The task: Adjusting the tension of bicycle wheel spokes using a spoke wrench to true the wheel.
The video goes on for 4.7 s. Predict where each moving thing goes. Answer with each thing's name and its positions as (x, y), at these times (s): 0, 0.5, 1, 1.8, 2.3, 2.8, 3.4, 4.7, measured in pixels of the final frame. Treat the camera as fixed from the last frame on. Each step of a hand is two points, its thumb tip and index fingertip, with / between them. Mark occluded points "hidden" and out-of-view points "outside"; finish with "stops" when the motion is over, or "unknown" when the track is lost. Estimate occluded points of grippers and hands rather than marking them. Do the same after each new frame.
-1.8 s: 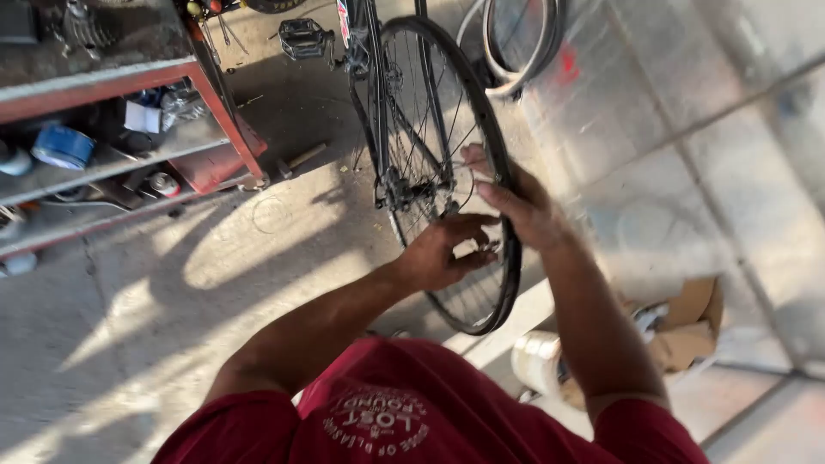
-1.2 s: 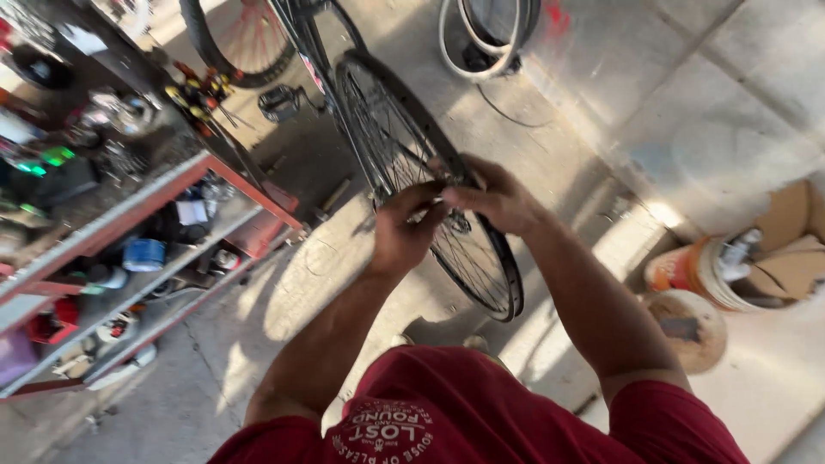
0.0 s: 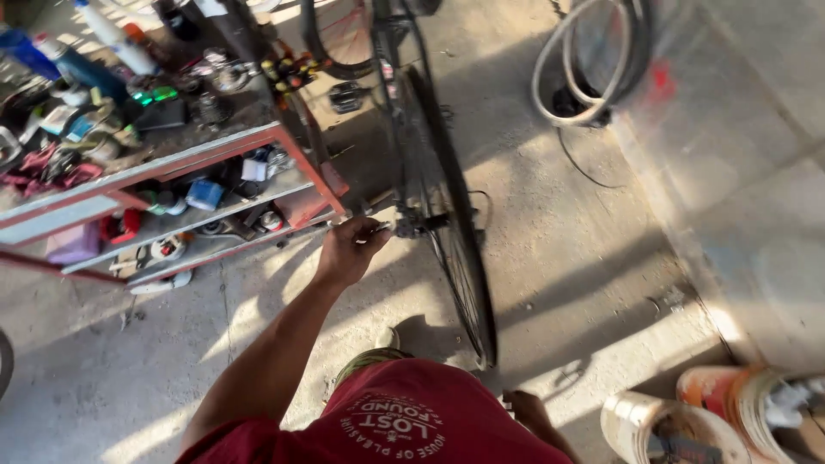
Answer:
black tireless rear bicycle wheel: (445, 217) (445, 217) (445, 217) (487, 242) (458, 276) (450, 275) (444, 284) (439, 276)
round silver spoke wrench: (382, 228) (267, 150) (252, 122) (250, 114) stops
small metal bolt-like tool: hidden hidden hidden hidden (391, 65) (414, 71) (414, 54) (428, 41)
left hand: (386, 233)/(383, 229) (279, 150)/(278, 150) (261, 126)/(255, 121) (223, 104)/(220, 105) (397, 75)/(401, 62) (416, 90)/(395, 75) (412, 62)/(412, 56) (430, 47)/(429, 38)

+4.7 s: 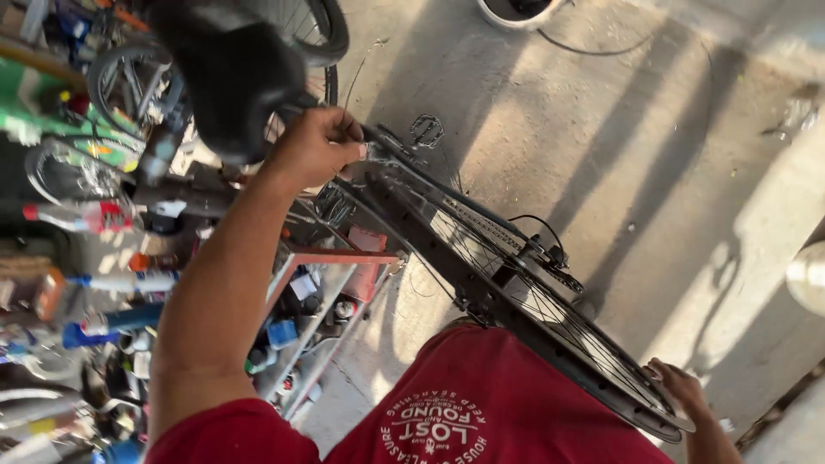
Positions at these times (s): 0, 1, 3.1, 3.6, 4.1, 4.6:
black tireless rear bicycle wheel: (522, 290) (512, 306) hidden (530, 258) stops
small metal bolt-like tool: (357, 148) (361, 150) (321, 203) (320, 293) (265, 311) (328, 184)
left hand: (363, 151)/(356, 145) (367, 157)/(352, 143) (336, 215)/(328, 196) (337, 288)/(333, 282) (272, 299)/(269, 298) (336, 192)/(338, 178)

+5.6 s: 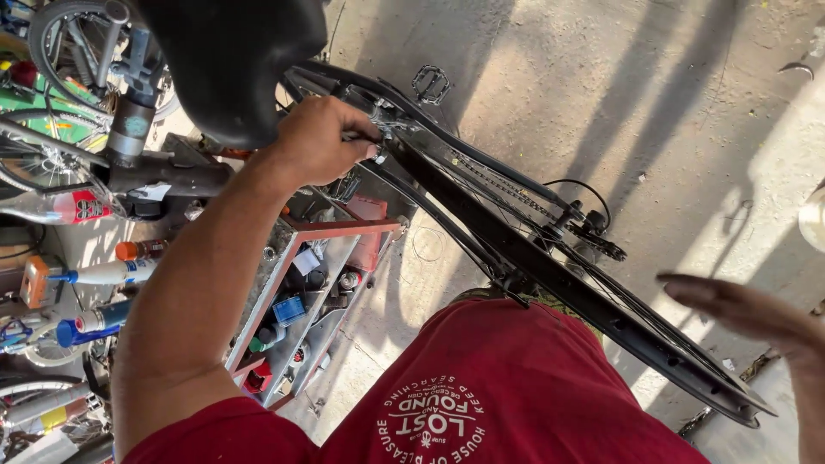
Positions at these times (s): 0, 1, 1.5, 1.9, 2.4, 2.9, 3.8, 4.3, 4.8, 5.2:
black tireless rear bicycle wheel: (561, 271) (554, 281) (548, 285) (549, 287) (553, 274) (553, 272) (556, 272) stops
small metal bolt-like tool: (371, 147) (395, 118) stops
left hand: (376, 149)/(378, 135) (398, 118)/(394, 109) (392, 116)/(376, 111) (394, 118)/(373, 115) stops
right hand: (675, 291)/(654, 276) (644, 327)/(625, 315) (640, 323)/(625, 311) (643, 320)/(627, 303) (641, 316)/(629, 306) (696, 295)/(680, 311) (666, 312)/(646, 301) (667, 316)/(641, 297) (668, 321)/(641, 297) (677, 326)/(641, 300)

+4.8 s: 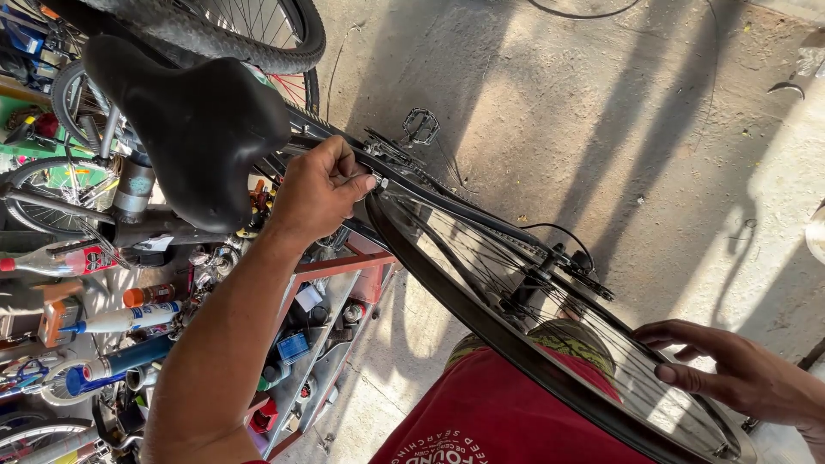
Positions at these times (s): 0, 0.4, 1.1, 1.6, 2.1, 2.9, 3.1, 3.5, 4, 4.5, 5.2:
right hand: (658, 370)/(632, 341) (665, 376)/(630, 345) (680, 395)/(627, 355) (684, 428)/(617, 377) (669, 383)/(637, 407) (651, 327)/(644, 323) (652, 329)/(643, 324) (654, 332)/(643, 327) (660, 333)/(647, 324) (653, 334)/(639, 327) (641, 348)/(625, 339)

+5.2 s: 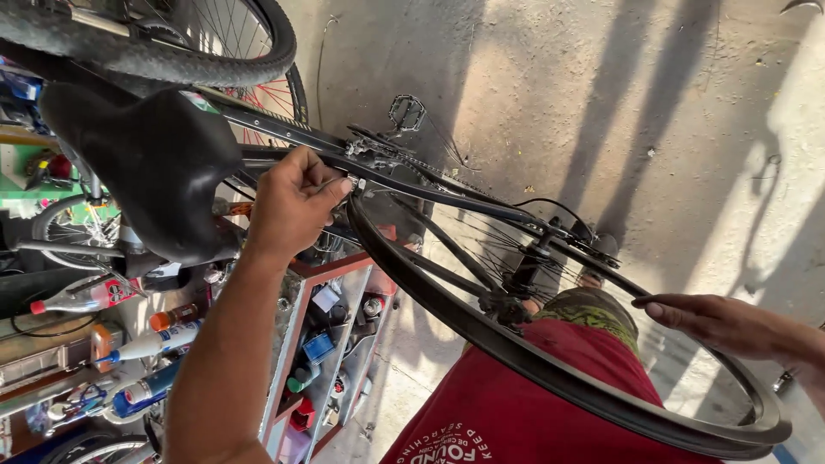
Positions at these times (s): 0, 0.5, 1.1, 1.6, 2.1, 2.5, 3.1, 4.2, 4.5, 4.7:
black tireless rear bicycle wheel: (554, 303) (557, 296) (478, 297) (447, 304) (485, 296) (509, 289) (570, 266) (569, 277) stops
small metal bolt-like tool: (348, 183) (346, 181) (305, 240) (325, 222) (327, 212) stops
left hand: (349, 184)/(316, 190) (345, 182)/(314, 191) (312, 247)/(292, 245) (343, 225)/(334, 203) (343, 220)/(341, 198) stops
right hand: (655, 313)/(640, 304) (656, 301)/(639, 289) (517, 390)/(445, 281) (531, 356)/(477, 278) (575, 345)/(514, 283) (626, 344)/(563, 294) (718, 285)/(704, 308) (749, 349)/(722, 313) (742, 351)/(718, 314) (738, 350)/(717, 314)

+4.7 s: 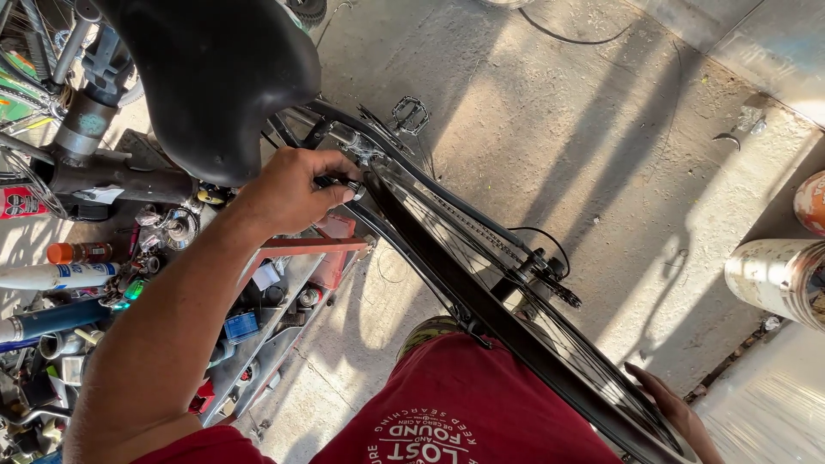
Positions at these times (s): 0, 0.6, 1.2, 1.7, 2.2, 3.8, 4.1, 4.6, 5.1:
black tireless rear bicycle wheel: (516, 309) (515, 310) (524, 306) (525, 293) (480, 310) (419, 300) (445, 312) (462, 339) (460, 335)
round silver spoke wrench: (218, 262) (218, 262) (218, 262) (218, 262) (218, 262) hidden (348, 267) (508, 284) (517, 269)
left hand: (350, 194)/(359, 178) (348, 196)/(357, 179) (348, 196)/(357, 178) (345, 194)/(353, 188) (336, 197)/(338, 197) (264, 236)/(276, 237) (342, 288)/(340, 253) (507, 326)/(474, 304) (510, 305)/(474, 289)
right hand: (642, 400)/(631, 367) (643, 405)/(628, 372) (644, 408)/(628, 375) (556, 247)/(540, 226) (431, 236)/(408, 210) (460, 327)/(444, 247) (517, 368)/(476, 265) (534, 389)/(488, 288) (536, 385)/(486, 293)

